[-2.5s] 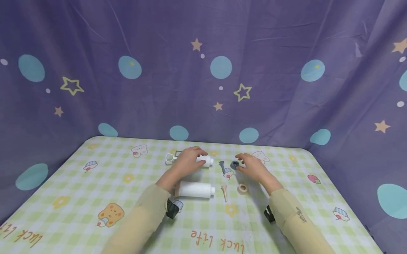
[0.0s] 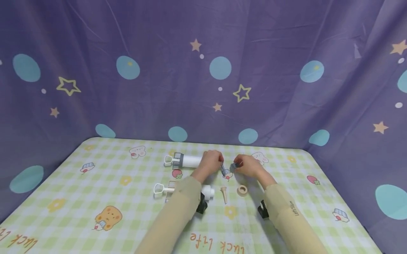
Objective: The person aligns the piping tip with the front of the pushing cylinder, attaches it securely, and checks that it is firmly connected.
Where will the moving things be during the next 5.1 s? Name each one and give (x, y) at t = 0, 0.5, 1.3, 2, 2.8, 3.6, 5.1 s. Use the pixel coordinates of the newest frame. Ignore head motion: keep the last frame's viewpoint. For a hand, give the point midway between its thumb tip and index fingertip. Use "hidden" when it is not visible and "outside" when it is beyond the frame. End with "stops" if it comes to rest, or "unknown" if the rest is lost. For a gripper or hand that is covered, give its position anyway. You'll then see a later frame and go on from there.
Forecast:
long gray piping tip: (223, 169) (223, 163) (219, 159) (218, 156) (220, 158) (223, 160) (224, 162)
gray screw collar: (234, 167) (235, 164) (230, 162) (226, 159) (224, 160) stops
left hand: (218, 162) (216, 156) (211, 153) (210, 152) (212, 154) (216, 157) (209, 153)
right hand: (231, 167) (231, 165) (225, 161) (221, 159) (220, 161) stops

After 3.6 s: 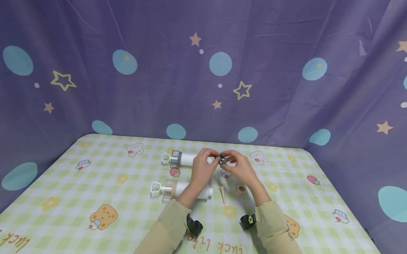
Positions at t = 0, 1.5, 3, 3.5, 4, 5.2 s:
left hand: (215, 156) (207, 152) (197, 159) (196, 161) (196, 158) (202, 153)

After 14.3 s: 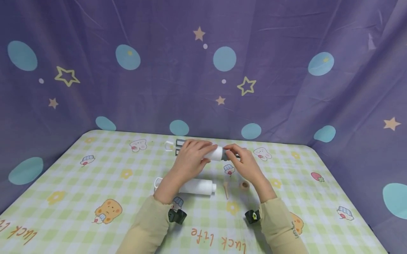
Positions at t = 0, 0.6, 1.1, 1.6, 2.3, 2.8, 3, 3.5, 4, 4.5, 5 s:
white piping syringe with gray handle: (197, 150) (195, 149) (197, 150) (197, 150) (197, 151) (197, 150) (199, 149) (200, 152) (201, 155) (200, 158) (199, 158)
long gray piping tip: (235, 156) (233, 155) (234, 155) (234, 155) (235, 154) (232, 153) (233, 153) (231, 154) (230, 158) stops
right hand: (220, 150) (218, 154) (219, 151) (218, 153) (219, 154) (217, 151) (218, 151) (218, 153) (218, 155) (215, 158) (218, 156)

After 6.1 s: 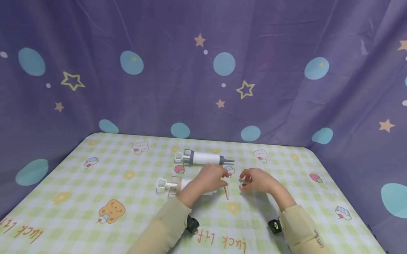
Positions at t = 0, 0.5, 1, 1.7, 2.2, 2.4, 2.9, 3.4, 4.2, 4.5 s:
long beige piping tip: (226, 192) (227, 192) (227, 191) (226, 192) (225, 189) (224, 185) (219, 170) (216, 158) (217, 148) (216, 148)
beige screw collar: (244, 186) (244, 185) (244, 185) (243, 185) (239, 180) (236, 176) (230, 169) (225, 162) (222, 155) (221, 154)
left hand: (223, 181) (223, 185) (223, 186) (223, 186) (222, 180) (221, 175) (213, 161) (210, 151) (208, 143) (207, 143)
right hand: (236, 184) (237, 188) (237, 189) (237, 187) (234, 179) (232, 175) (223, 166) (218, 161) (215, 155) (215, 154)

